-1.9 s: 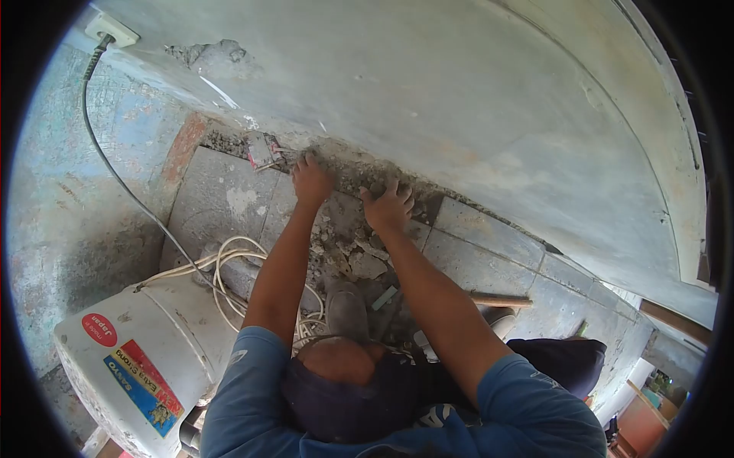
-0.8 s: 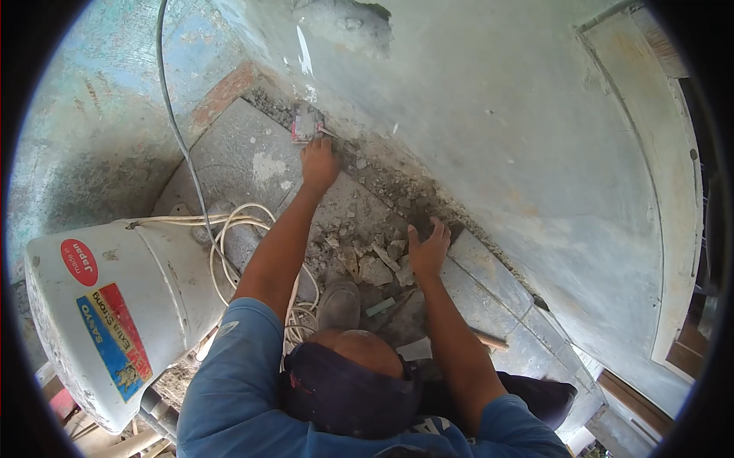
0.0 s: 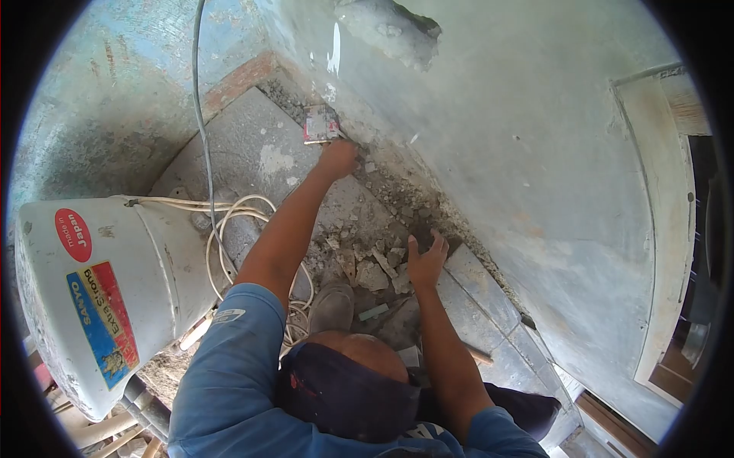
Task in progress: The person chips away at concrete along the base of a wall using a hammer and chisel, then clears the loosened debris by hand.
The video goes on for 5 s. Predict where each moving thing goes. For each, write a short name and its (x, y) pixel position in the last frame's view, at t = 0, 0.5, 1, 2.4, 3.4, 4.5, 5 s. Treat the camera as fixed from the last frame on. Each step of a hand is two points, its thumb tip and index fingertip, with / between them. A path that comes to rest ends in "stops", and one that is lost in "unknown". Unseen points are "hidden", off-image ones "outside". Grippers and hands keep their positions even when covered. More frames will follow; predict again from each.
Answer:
left hand: (355, 166)/(352, 157) (363, 176)/(359, 162) (388, 190)/(376, 167) (409, 200)/(402, 185) (402, 192)/(399, 185) (374, 200)/(371, 193) (373, 200)/(378, 193)
right hand: (413, 238)/(435, 230) (413, 238)/(436, 229) (405, 229)/(432, 217) (418, 217)/(436, 221) (409, 200)/(419, 199) (385, 206)/(383, 192) (405, 223)/(404, 211)

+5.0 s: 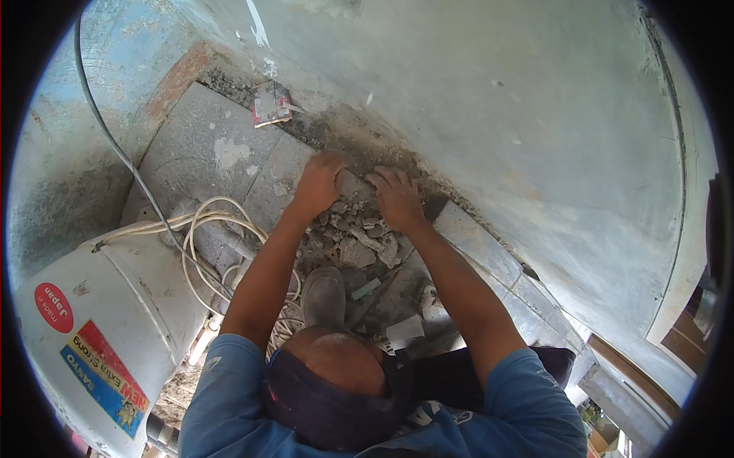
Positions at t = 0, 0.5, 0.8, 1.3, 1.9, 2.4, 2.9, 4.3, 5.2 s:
left hand: (340, 174)/(344, 165) (373, 193)/(371, 184) (381, 189)/(371, 178) (368, 174)/(369, 169) (363, 210)/(361, 199) (311, 181)/(304, 167) (313, 196)/(303, 174) stops
right hand: (381, 192)/(377, 179) (400, 196)/(415, 186) (388, 191)/(405, 178) (377, 191)/(388, 173) (398, 202)/(400, 195) (364, 193)/(363, 181) (301, 145)/(296, 133) (338, 155)/(324, 149) (366, 171)/(353, 161)

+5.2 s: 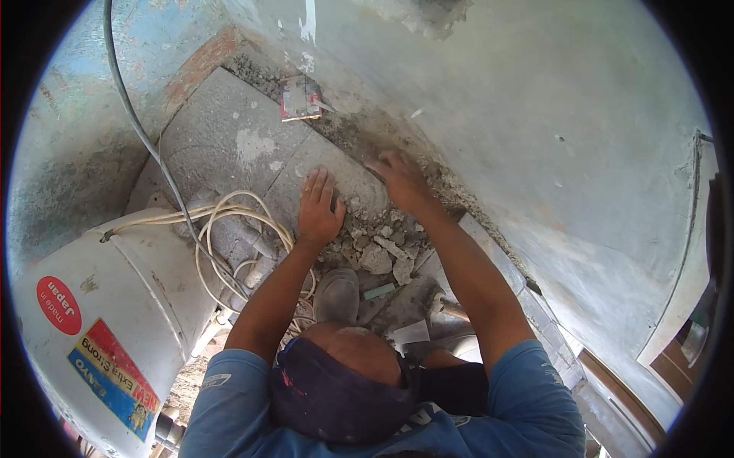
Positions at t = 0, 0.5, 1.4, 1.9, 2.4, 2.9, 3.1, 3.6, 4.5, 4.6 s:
red and white packet: (299, 100) (299, 100) (299, 100) (299, 100) (299, 100) (299, 100) (299, 100) (267, 100) (165, 167) (165, 167)
right hand: (394, 178)/(381, 167) (392, 179)/(380, 171) (390, 179)/(392, 173) (389, 176)/(387, 167) (397, 167)/(394, 162) (426, 200)/(439, 194) (400, 191)/(425, 187) (418, 201)/(437, 193) (406, 216)/(422, 202) (407, 216)/(423, 201)

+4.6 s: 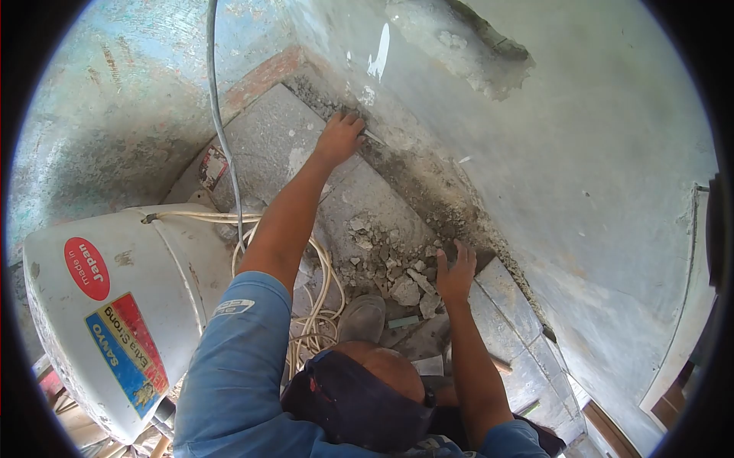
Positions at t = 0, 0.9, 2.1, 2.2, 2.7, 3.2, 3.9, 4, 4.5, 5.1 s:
claw hammer with wooden handle: (498, 363) (472, 345) (484, 340) (485, 337) (484, 330) (479, 307) (526, 291) (541, 342) (452, 240) (464, 235)
chisel with green grip: (404, 321) (404, 321) (404, 321) (404, 321) (416, 323) (418, 250) (444, 189) stops
left hand: (362, 138)/(361, 124) (379, 184)/(371, 173) (421, 283)/(421, 279) (410, 261)/(407, 257) (409, 334)/(407, 324) (430, 242)/(423, 237) (433, 167)/(437, 184) (435, 167)/(437, 183) (428, 161)/(438, 177) (429, 169)/(439, 181)
right hand: (442, 253)/(458, 241) (463, 357)/(478, 330) (476, 349)/(485, 344) (477, 346)/(486, 344) (480, 341)/(489, 340) (474, 321)/(479, 314) (477, 303)/(490, 287) (476, 337)/(493, 296) (461, 262)/(473, 257) (462, 273)/(474, 260)

